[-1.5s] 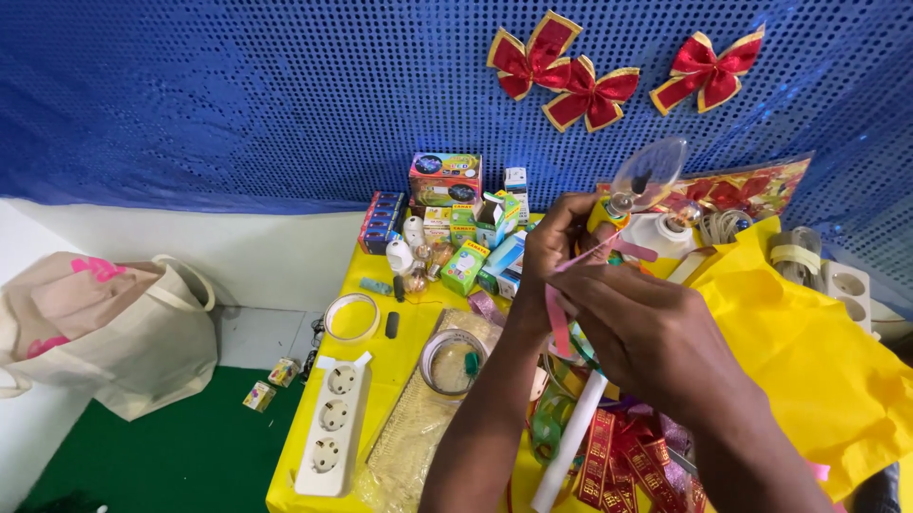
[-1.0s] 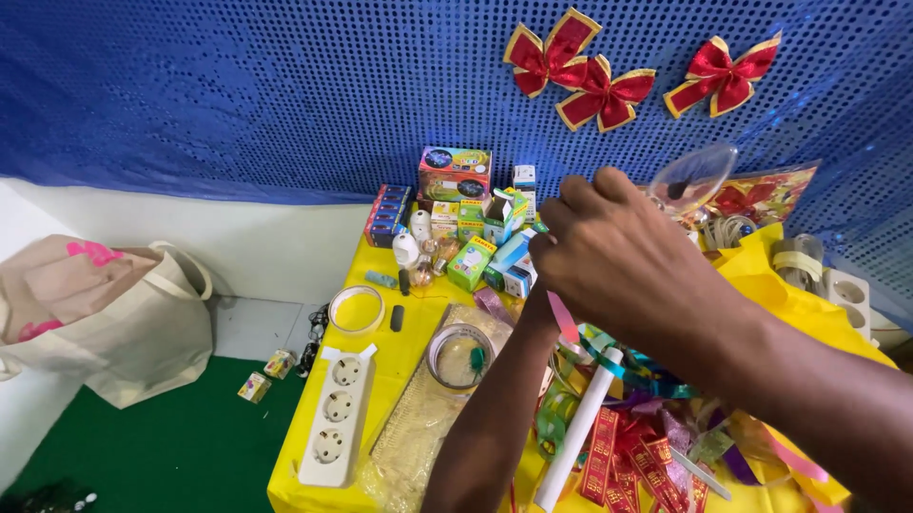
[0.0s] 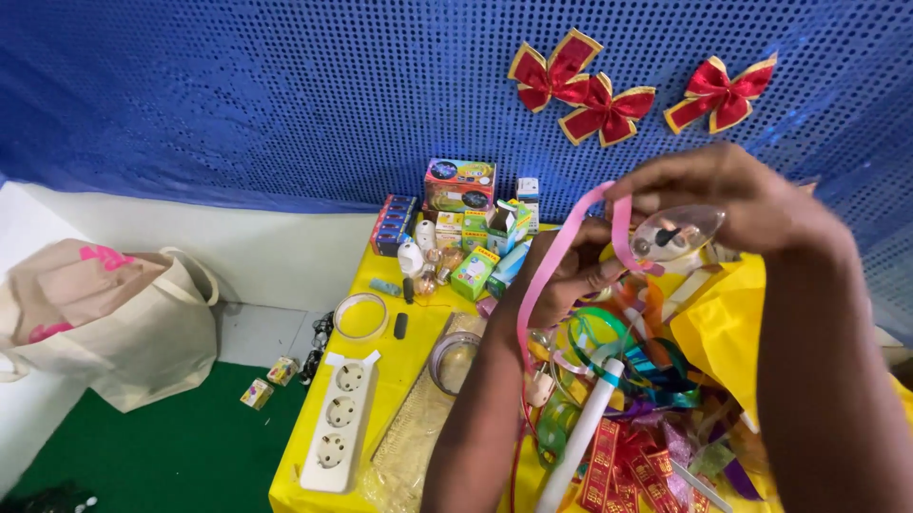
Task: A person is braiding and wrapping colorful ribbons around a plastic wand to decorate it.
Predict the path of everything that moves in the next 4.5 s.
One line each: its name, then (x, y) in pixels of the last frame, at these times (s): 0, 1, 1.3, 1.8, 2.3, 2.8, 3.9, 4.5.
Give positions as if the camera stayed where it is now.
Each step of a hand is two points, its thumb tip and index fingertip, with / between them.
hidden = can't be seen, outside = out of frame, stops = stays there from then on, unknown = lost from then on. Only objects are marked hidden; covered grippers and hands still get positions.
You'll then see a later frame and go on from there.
ribbon-wrapped wand with clear bulb: (628, 252) (628, 232) (636, 233) (636, 232) (624, 229) (617, 228) (605, 228) (606, 229)
pink ribbon: (573, 225) (626, 234) (634, 238) (634, 240) (649, 256) (646, 250) stops
left hand: (622, 275)/(626, 251) (632, 249)/(612, 219) (640, 259)/(620, 217) (639, 254)/(625, 215) (626, 244)/(614, 211) (617, 240)/(613, 207) (613, 239)/(603, 208) (622, 243)/(606, 207)
right hand: (656, 217)/(621, 201) (655, 224)/(651, 228) (669, 243)/(666, 229) (670, 236)/(671, 230) (667, 240)/(672, 238) (665, 244)/(672, 235) (661, 254)/(672, 247) (656, 259)/(669, 256)

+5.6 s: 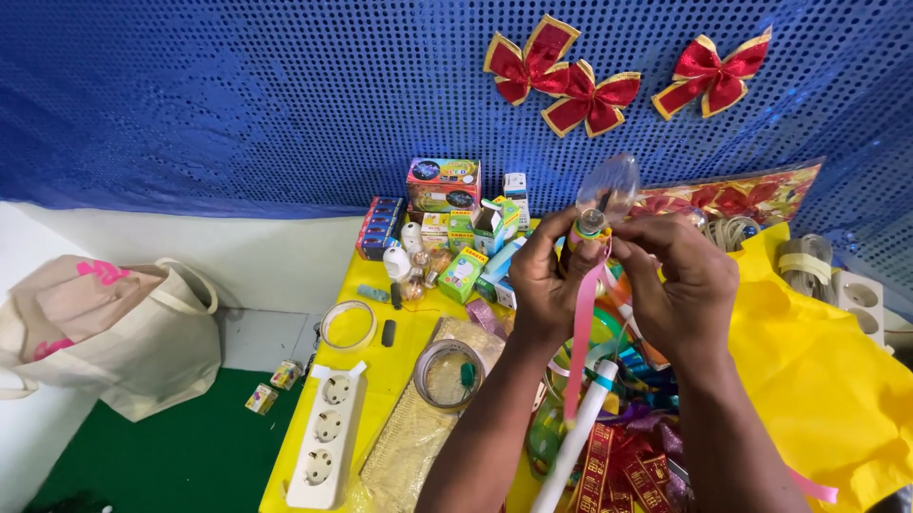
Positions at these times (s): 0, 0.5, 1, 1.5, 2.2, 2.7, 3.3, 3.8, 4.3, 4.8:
ribbon-wrapped wand with clear bulb: (588, 232) (599, 236) (608, 231) (593, 229) (600, 227) (598, 228) (590, 232) (585, 232) stops
pink ribbon: (586, 296) (594, 286) (585, 265) (558, 252) (558, 250) (552, 245) (542, 239) (537, 236) (581, 236) (579, 239)
left hand: (599, 247)/(592, 213) (587, 243)/(600, 218) (610, 264)/(600, 202) (579, 237)/(571, 236) (582, 241)/(584, 246) (580, 232)/(583, 230) (570, 227)/(572, 222) (565, 220)/(568, 212) (568, 208)/(535, 210) (566, 221)/(585, 214)
right hand: (621, 237)/(619, 230) (612, 245)/(618, 241) (621, 243)/(630, 233) (592, 240)/(607, 221) (603, 241)/(602, 220) (600, 239)/(599, 220) (582, 247)/(584, 219) (579, 248)/(579, 221) (573, 247)/(573, 227) (568, 247)/(567, 228)

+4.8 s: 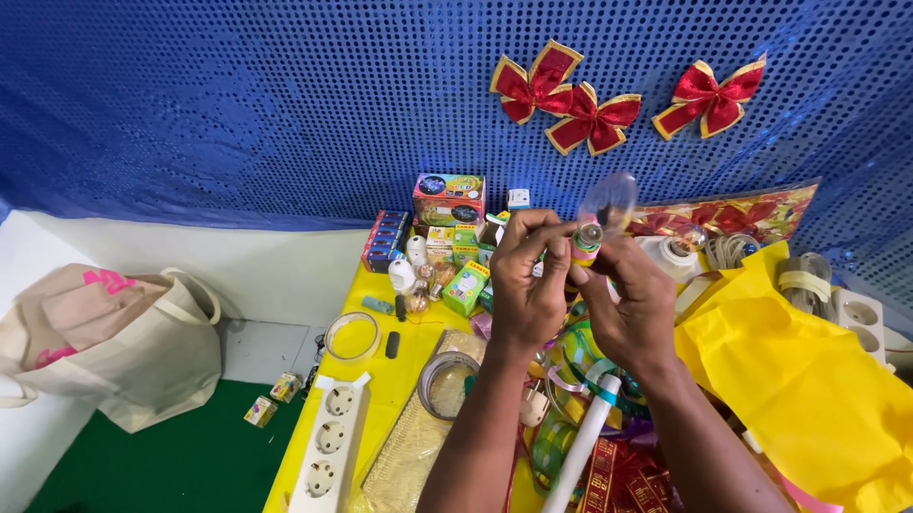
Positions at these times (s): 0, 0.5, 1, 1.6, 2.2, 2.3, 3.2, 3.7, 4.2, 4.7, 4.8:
ribbon-wrapped wand with clear bulb: (583, 249) (575, 245) (573, 244) (588, 244) (575, 238) (574, 238) (572, 236) (575, 237) (569, 238) (583, 243) (582, 243)
pink ribbon: (582, 255) (581, 243) (592, 230) (638, 234) (628, 241) (629, 244) (625, 258) (635, 261) (536, 292) (551, 298) (553, 294)
left hand: (570, 237)/(588, 231) (591, 256)/(589, 224) (566, 241)/(584, 232) (573, 245)/(603, 238) (586, 256)/(593, 240) (585, 254)/(592, 240) (577, 243)/(588, 221) (583, 245)/(589, 223) (578, 244)/(575, 217) (590, 249)/(596, 232) (589, 252)/(593, 234)
right hand: (571, 262)/(570, 244) (574, 267)/(585, 240) (597, 255)/(586, 243) (637, 240)/(639, 236) (618, 251)/(626, 246) (619, 255)/(626, 253) (593, 268)/(604, 265) (610, 268)/(622, 261) (519, 348)/(499, 351) (611, 256)/(615, 252) (601, 263)/(613, 255)

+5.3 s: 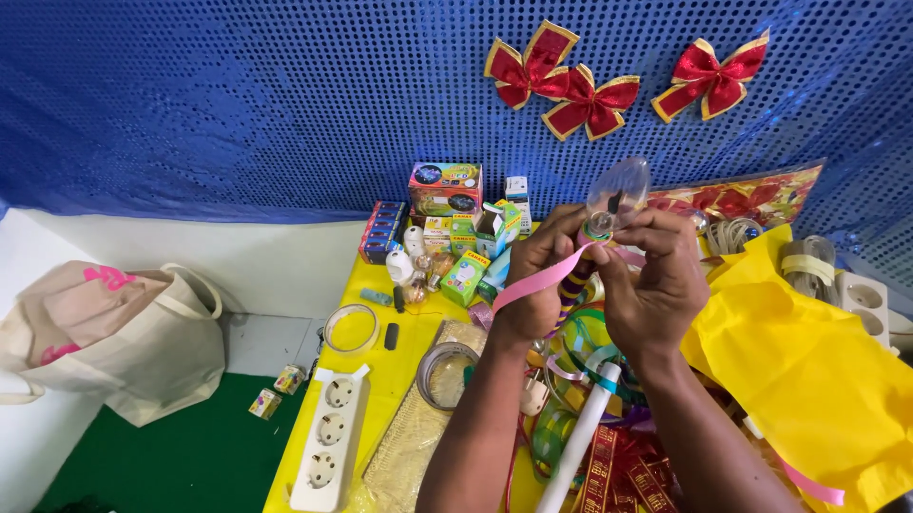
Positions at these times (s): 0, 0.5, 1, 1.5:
ribbon-wrapped wand with clear bulb: (595, 237) (600, 226) (596, 228) (575, 230)
pink ribbon: (548, 276) (538, 232) (547, 221) (575, 233)
left hand: (569, 233)/(600, 222) (583, 240)/(586, 228) (569, 230)/(577, 219) (551, 222)/(528, 206)
right hand: (595, 242)/(618, 237) (598, 239)/(621, 232) (594, 239)/(618, 227) (574, 263)/(605, 222)

